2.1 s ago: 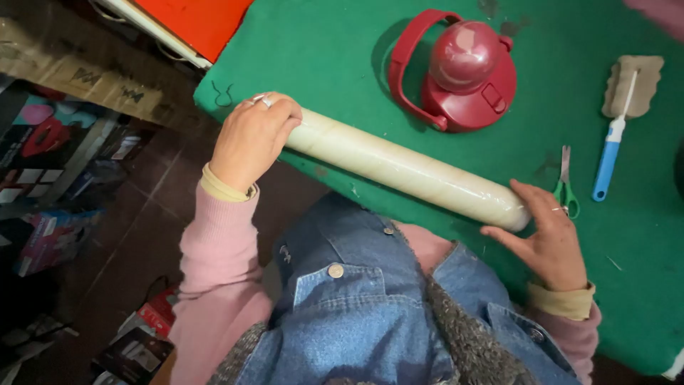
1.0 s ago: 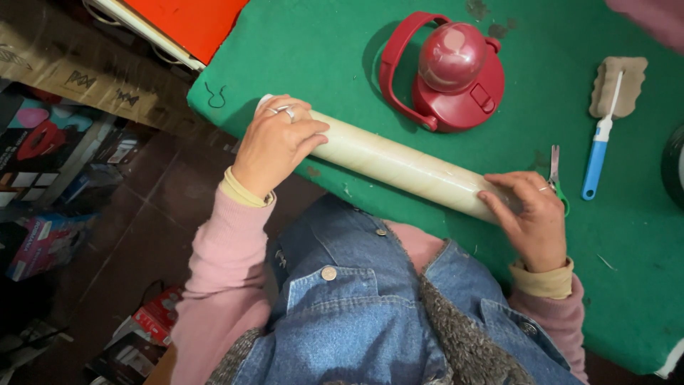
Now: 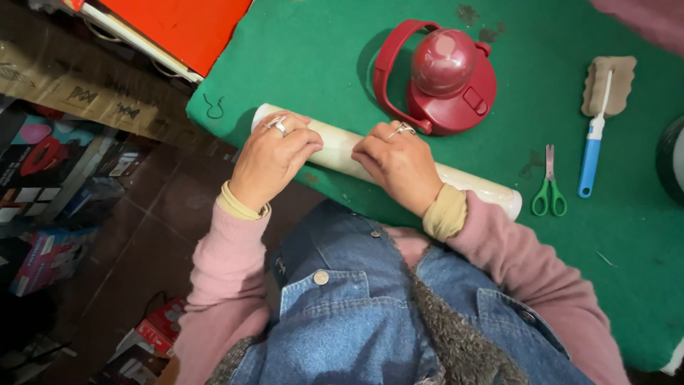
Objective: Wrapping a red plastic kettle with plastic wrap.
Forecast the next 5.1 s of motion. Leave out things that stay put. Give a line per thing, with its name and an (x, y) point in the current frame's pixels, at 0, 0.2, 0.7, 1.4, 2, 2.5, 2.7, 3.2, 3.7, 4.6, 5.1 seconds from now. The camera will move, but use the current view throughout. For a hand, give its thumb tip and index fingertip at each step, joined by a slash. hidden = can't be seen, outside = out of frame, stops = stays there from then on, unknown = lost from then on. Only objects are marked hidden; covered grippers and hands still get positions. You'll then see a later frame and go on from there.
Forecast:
roll of plastic wrap: (387, 164) (384, 163) (379, 165) (377, 166) (377, 164) (378, 166) (377, 166) (359, 158) (328, 145) stops
left hand: (317, 147)/(313, 144) (331, 160)/(333, 133) (346, 161)/(343, 157) (346, 163)/(343, 156) (345, 164)/(341, 157) (410, 184)/(410, 180) (409, 184)/(409, 181) (388, 166)/(388, 166) (368, 161)/(363, 155) (390, 162)/(385, 158) (392, 163)/(384, 158)
right hand: (355, 160)/(359, 153) (353, 161)/(357, 154) (409, 179)/(415, 151) (441, 178)/(445, 175) (450, 184)/(452, 179) (449, 185)/(452, 177) (451, 202)/(454, 175) (445, 198)/(454, 171) (442, 202)/(451, 169) (444, 186)/(448, 172) (448, 183)/(450, 176)

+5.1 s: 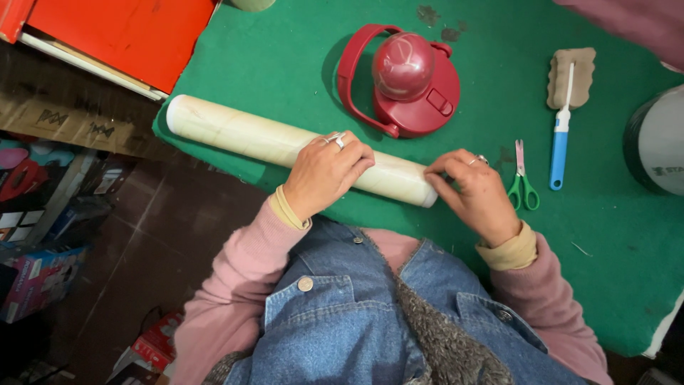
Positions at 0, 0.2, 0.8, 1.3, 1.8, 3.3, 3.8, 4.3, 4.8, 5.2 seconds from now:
roll of plastic wrap: (305, 151) (303, 151) (301, 150) (308, 146) (329, 154) (335, 152) (335, 153) stops
left hand: (371, 163)/(363, 159) (377, 174)/(372, 160) (389, 173)/(384, 168) (374, 172)/(367, 161) (330, 152)/(319, 147) (236, 100)/(243, 93) (223, 86)/(225, 86) (229, 130)/(232, 78) (200, 119)/(222, 92) (231, 126)/(233, 102)
right hand: (429, 179)/(430, 172) (427, 177)/(431, 170) (406, 183)/(412, 166) (419, 177)/(421, 171) (450, 188)/(451, 183) (464, 187)/(467, 181) stops

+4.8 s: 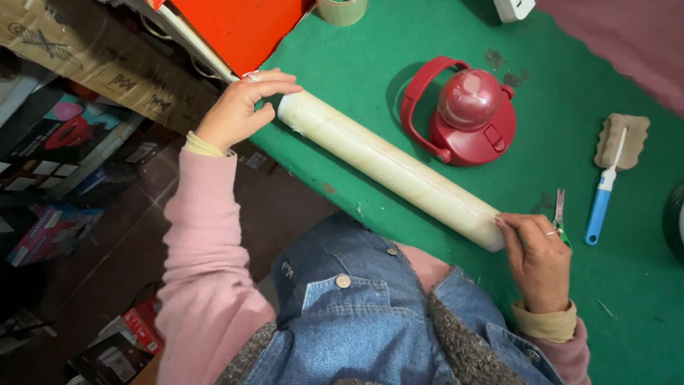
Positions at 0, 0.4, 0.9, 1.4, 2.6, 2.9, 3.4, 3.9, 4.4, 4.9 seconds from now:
roll of plastic wrap: (391, 169) (391, 168) (392, 167) (393, 166) (393, 166) (395, 171) (406, 173) (419, 175) (430, 185) (444, 196)
left hand: (268, 109)/(297, 90) (295, 122)/(305, 101) (272, 107)/(292, 97) (292, 127)/(296, 113) (300, 109)/(305, 98) (303, 104)/(305, 101) (305, 103)/(306, 101) (299, 102)/(300, 101) (286, 101)/(285, 95) (323, 2)/(321, 3)
right hand: (501, 224)/(504, 219) (502, 224)/(504, 219) (501, 224)/(505, 219) (501, 223)/(505, 218) (501, 222)/(505, 218) (506, 225)/(511, 220) (520, 234)/(524, 228) (541, 251)/(546, 243) (621, 288)/(623, 297) outside

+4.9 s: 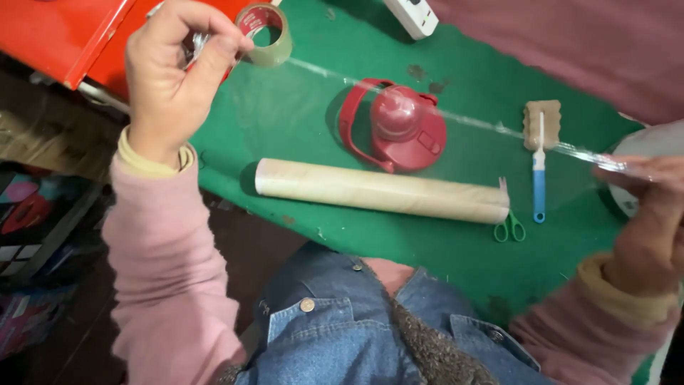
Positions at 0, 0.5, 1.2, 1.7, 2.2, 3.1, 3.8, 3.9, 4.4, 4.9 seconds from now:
roll of plastic wrap: (382, 191) (396, 175) (391, 162) (396, 149) (390, 175) (398, 175) (432, 170) (434, 168) (420, 168) (427, 161)
left hand: (228, 42)/(226, 44) outside (297, 14)/(297, 13) outside outside outside outside outside outside (368, 14)/(360, 9)
right hand: (671, 182)/(628, 183) (578, 48)/(569, 60) (497, 68)/(498, 72) (538, 92)/(530, 94) (535, 156)/(530, 156) outside/(678, 202) outside outside (584, 51)/(579, 56) (530, 77)/(538, 79)

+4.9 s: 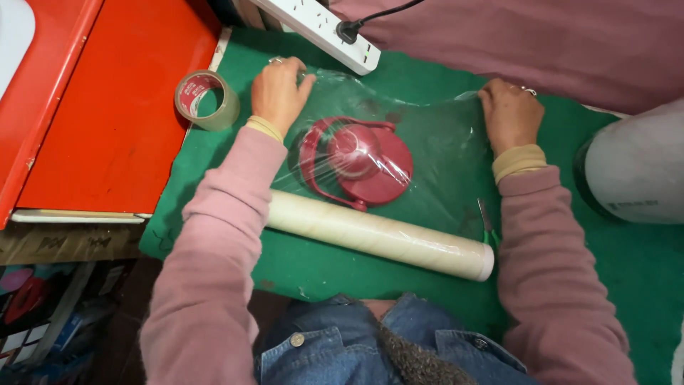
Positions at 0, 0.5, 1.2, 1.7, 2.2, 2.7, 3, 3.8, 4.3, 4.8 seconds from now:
red plastic kettle lid with handle: (361, 163) (361, 163) (361, 163) (361, 163) (361, 163) (357, 172) (357, 177) (360, 191) stops
left hand: (308, 74)/(300, 71) (320, 105)/(306, 91) (319, 109)/(308, 92) (257, 24)/(257, 21) (346, 94)/(348, 116) (357, 113)/(342, 124) (361, 124)/(344, 134) (357, 140)/(354, 151) (352, 142)/(355, 152) (344, 143)/(368, 147)
right hand: (482, 91)/(490, 91) (521, 78)/(526, 69) (394, 135)/(379, 119) (394, 137)/(378, 122) (394, 140)/(378, 126) (403, 136)/(383, 129) (407, 136)/(387, 128) (409, 141)/(393, 131) (402, 156)/(392, 145) (402, 154)/(382, 150)

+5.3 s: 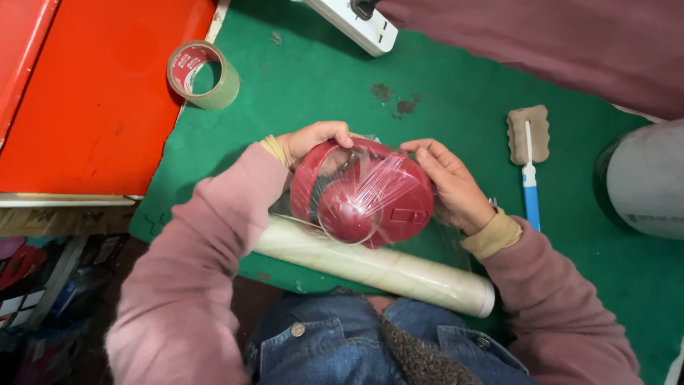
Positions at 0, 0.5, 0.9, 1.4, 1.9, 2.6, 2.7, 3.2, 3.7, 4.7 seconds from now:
roll of plastic wrap: (367, 265) (367, 265) (367, 265) (367, 265) (362, 259) outside stops
red plastic kettle lid with handle: (364, 194) (361, 189) (362, 187) (363, 187) (370, 202) (339, 329) (341, 330) (364, 309) (370, 274) (379, 277)
left hand: (349, 142)/(385, 153) (348, 132)/(348, 149) (345, 124)/(364, 147) (343, 116)/(366, 144) (337, 86)/(359, 146) (280, 258)/(318, 267) (278, 272)/(320, 280) (331, 293)/(349, 288) (337, 258)/(355, 249) (228, 274)/(191, 250)
right hand: (423, 151)/(400, 152) (409, 178)/(394, 171) (415, 170)/(401, 170) (418, 168)/(399, 164) (440, 170)/(403, 167) (398, 299)/(373, 279) (401, 301)/(375, 277) (421, 291)/(399, 277) (436, 258)/(408, 232) (446, 254)/(406, 239)

